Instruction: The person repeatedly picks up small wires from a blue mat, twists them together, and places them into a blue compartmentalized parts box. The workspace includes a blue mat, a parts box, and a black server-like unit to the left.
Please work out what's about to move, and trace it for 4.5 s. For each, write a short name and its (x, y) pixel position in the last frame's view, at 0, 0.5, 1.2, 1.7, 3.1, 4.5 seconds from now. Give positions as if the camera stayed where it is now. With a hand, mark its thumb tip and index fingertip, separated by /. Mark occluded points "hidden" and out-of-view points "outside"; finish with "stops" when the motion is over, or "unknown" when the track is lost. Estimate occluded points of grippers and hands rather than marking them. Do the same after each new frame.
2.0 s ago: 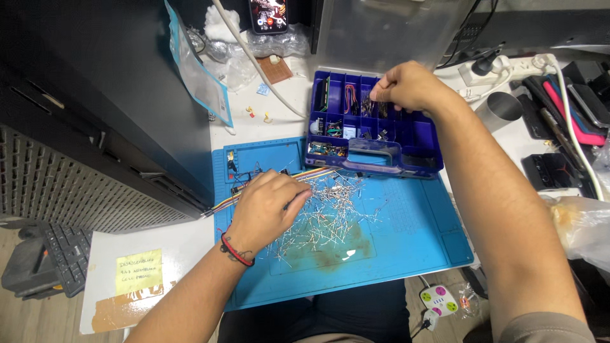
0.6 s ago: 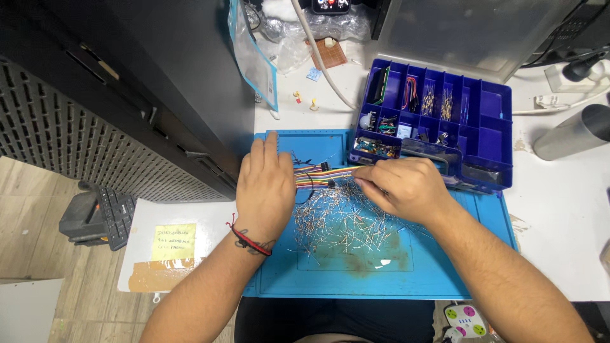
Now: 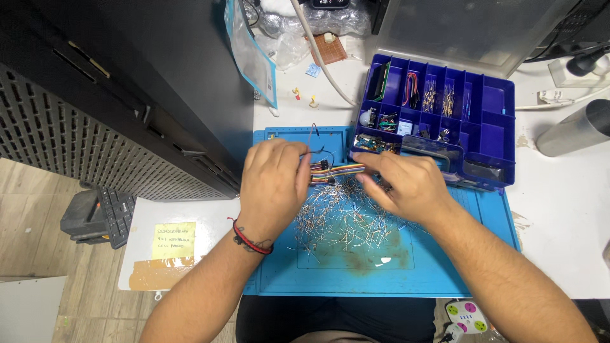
black jumper wire: (327, 157) hidden hidden hidden (350, 184) (351, 186)
left hand: (307, 157)/(306, 151) (339, 183)/(345, 176) (354, 205)/(362, 197) (348, 191)/(358, 171) (344, 188)/(347, 188) (346, 188)/(354, 181)
right hand: (361, 172)/(355, 160) (360, 170)/(350, 160) (366, 185)/(354, 185) (356, 187)/(358, 189) (354, 186)/(357, 185) (356, 183)/(357, 182)

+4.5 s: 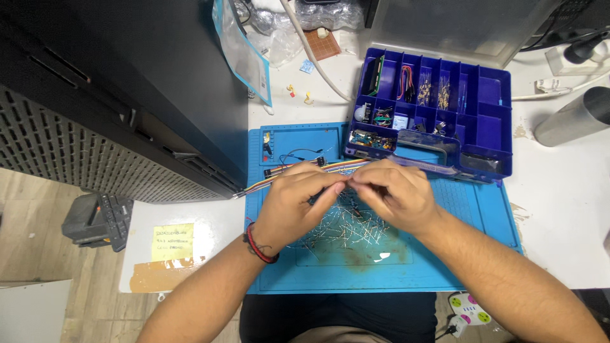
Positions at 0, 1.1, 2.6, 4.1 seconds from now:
black jumper wire: (347, 183) (390, 110) (382, 118) (382, 118)
black jumper wire: (301, 151) (301, 151) (309, 155) (313, 173)
left hand: (342, 186)/(350, 178) (275, 162)/(274, 127) (316, 191)/(310, 164) (296, 162)/(306, 150)
right hand: (352, 180)/(353, 179) (406, 108)/(394, 106) (347, 177)/(341, 172) (338, 206)/(343, 207)

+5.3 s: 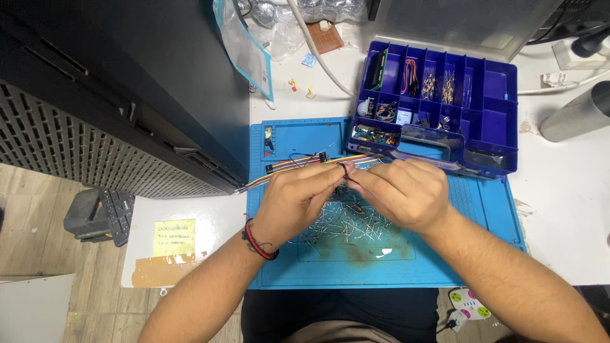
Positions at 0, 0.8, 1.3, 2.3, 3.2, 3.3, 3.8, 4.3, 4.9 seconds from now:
black jumper wire: (344, 172) (344, 182) (346, 180) (348, 181) (384, 109) stops
purple jumper wire: hidden hidden hidden hidden (325, 198) (325, 198) (325, 198) (324, 193) (344, 170)
left hand: (338, 179)/(355, 165) (342, 188)/(353, 178) (338, 182)/(348, 177) (339, 183)/(347, 182) (311, 153)/(311, 141) (302, 150)/(306, 139) (297, 173)/(305, 157) (312, 157)/(314, 143) (339, 177)/(344, 172)
right hand: (358, 179)/(353, 172) (347, 183)/(348, 178) (352, 178)/(359, 168) (350, 179)/(348, 188) (397, 106)/(392, 109) (390, 110)/(384, 112) (400, 118)/(382, 115) (330, 186)/(332, 184) (354, 162)/(352, 143)

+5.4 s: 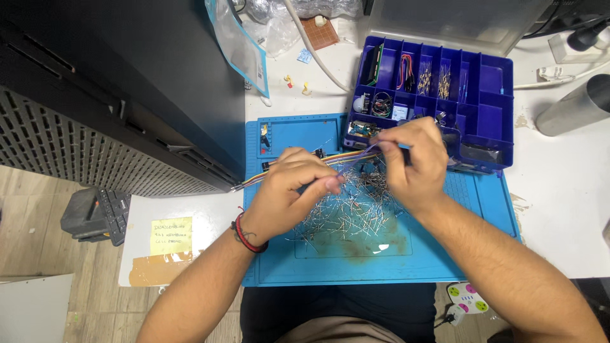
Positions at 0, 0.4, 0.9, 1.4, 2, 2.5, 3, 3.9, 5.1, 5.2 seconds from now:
purple jumper wire: (360, 158) (356, 161) (318, 167) (349, 174) (327, 161) (347, 171) (345, 183) (390, 114) (378, 106) (378, 106)
left hand: (336, 179)/(343, 184) (334, 203)/(341, 207) (294, 156)/(306, 143) (339, 181)/(355, 172) (332, 171)/(336, 157) (336, 177)/(354, 170) (343, 191)/(344, 176) (332, 170)/(332, 146) (331, 170)/(330, 162) (331, 171)/(331, 163)
right hand: (380, 137)/(377, 135) (383, 133)/(380, 133) (332, 190)/(337, 189) (371, 163)/(366, 169) (339, 180)/(339, 179) (347, 170)/(354, 168) (343, 181)/(344, 178) (396, 112)/(396, 111) (388, 110)/(382, 111) (388, 109)/(385, 107)

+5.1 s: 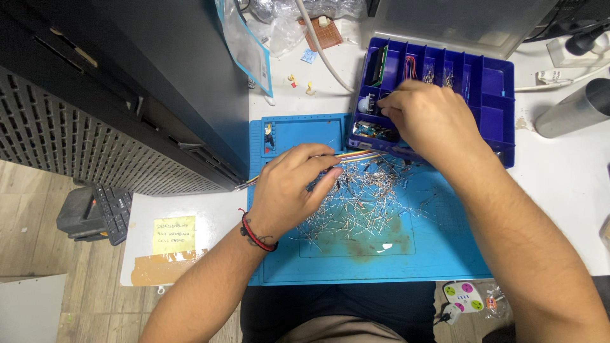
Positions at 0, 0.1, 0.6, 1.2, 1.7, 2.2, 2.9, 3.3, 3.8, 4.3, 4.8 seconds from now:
gray-white jumper wire: hidden hidden hidden hidden hidden hidden hidden (335, 163) (351, 159) (343, 164) (340, 171)
left hand: (338, 169)/(337, 161) (338, 170)/(338, 162) (333, 164)/(333, 159) (328, 185)/(325, 175) (319, 186)/(320, 172) (321, 184)/(318, 174) (319, 178)/(315, 176) (329, 170)/(330, 154) (345, 179)/(355, 168) (340, 167)/(351, 155) (339, 171)/(336, 155)
right hand: (393, 111)/(387, 111) (394, 109)/(390, 108) (400, 123)/(388, 120) (395, 121)/(385, 116) (385, 127)/(386, 122) (386, 120)/(387, 122) (379, 140)/(376, 131) (346, 163)/(343, 161) (363, 148)/(363, 145) (348, 167)/(346, 166) (348, 178)/(350, 172)

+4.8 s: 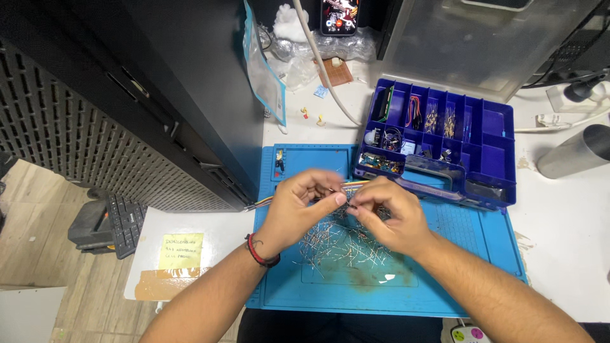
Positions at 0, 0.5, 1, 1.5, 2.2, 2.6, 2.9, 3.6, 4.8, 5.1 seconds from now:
gray-white jumper wire: (346, 198) (352, 193) (350, 195) (350, 197) (393, 158) (416, 137) (394, 141) (386, 136) stops
left hand: (345, 198)/(343, 183) (349, 206)/(350, 188) (348, 204)/(344, 194) (349, 207)/(347, 196) (352, 203)/(356, 196) (348, 196)/(353, 187) (347, 196)/(350, 189) (347, 211)/(352, 195) (349, 213)/(351, 207) (350, 213)/(351, 206)
right hand: (353, 205)/(355, 200) (359, 194)/(354, 183) (357, 200)/(348, 188) (359, 200)/(351, 189) (357, 194)/(348, 189) (428, 135)/(425, 129) (404, 140)/(401, 133) (406, 141)/(399, 144) (391, 152)/(391, 148) (388, 149)/(391, 146)

